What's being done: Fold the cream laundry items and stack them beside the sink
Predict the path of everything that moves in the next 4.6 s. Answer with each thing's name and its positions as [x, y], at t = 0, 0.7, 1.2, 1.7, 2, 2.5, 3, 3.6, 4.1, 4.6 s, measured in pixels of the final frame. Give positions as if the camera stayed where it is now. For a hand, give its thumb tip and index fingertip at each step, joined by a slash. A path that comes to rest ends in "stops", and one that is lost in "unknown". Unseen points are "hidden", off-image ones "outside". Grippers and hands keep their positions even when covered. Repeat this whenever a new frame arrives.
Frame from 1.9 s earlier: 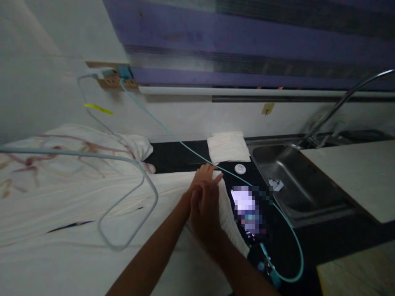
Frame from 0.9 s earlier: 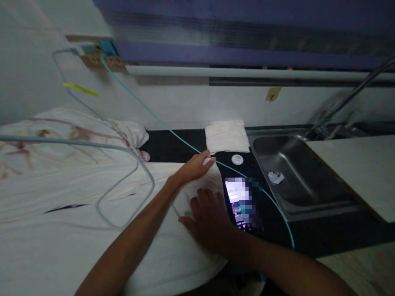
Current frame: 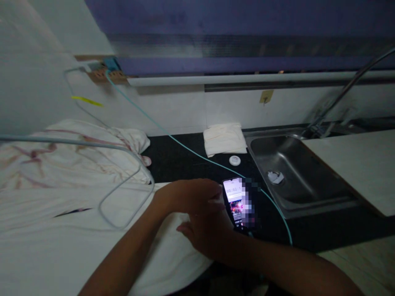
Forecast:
long plain cream cloth: [93, 234] [102, 241] [107, 240] [89, 245] [54, 272] [42, 282] [44, 280] [37, 281] [45, 274] [41, 273]
left hand: [222, 206]/[213, 207] [231, 223]/[224, 224] [229, 229]/[221, 234] unknown
right hand: [178, 227]/[187, 205] outside/[183, 281] outside/[180, 291] [170, 292]/[191, 264] [164, 290]/[191, 271] [190, 211]/[195, 193] [188, 216]/[194, 195] [191, 212]/[193, 197] [191, 214]/[193, 199] [190, 217]/[193, 199]

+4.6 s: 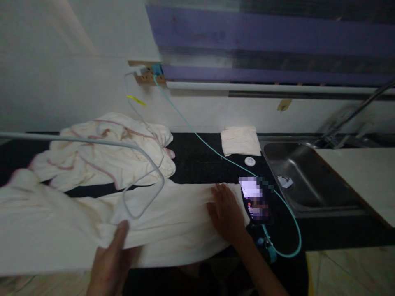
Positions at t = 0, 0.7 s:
long plain cream cloth: [105, 229] [94, 241]
left hand: [127, 226]/[121, 213] [131, 224]/[143, 209]

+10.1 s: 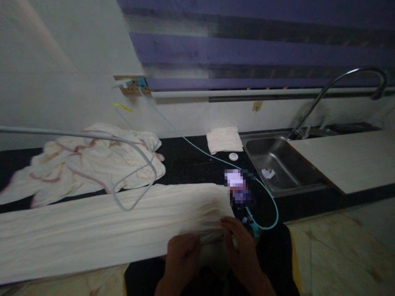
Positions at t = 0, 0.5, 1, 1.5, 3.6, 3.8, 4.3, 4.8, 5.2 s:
long plain cream cloth: [111, 230] [119, 226] [122, 225] [118, 227] [119, 228] [112, 229] [108, 232] [100, 236] [100, 234]
left hand: [195, 238]/[192, 260] [222, 237]/[222, 209] [217, 227]/[223, 210] [226, 223]/[223, 206] unknown
right hand: [227, 234]/[219, 227] [233, 223]/[226, 221] [238, 221]/[236, 234] [235, 223]/[238, 242] [218, 209]/[228, 184] [202, 212]/[206, 187] [194, 221]/[192, 199] [197, 223]/[185, 210] [176, 221]/[178, 201]

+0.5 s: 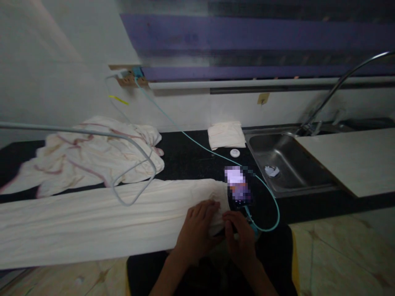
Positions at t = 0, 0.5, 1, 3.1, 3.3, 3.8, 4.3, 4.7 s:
long plain cream cloth: [111, 222] [114, 221] [112, 222] [106, 228] [98, 229] [95, 231] [90, 233] [94, 229]
left hand: [219, 236]/[220, 207] [214, 226]/[220, 209] [223, 222]/[221, 205] unknown
right hand: [229, 224]/[222, 221] [234, 222]/[232, 235] [232, 224]/[235, 243] [214, 209]/[226, 183] [197, 211]/[202, 186] [188, 221]/[187, 198] [192, 222]/[180, 208] [171, 218]/[174, 198]

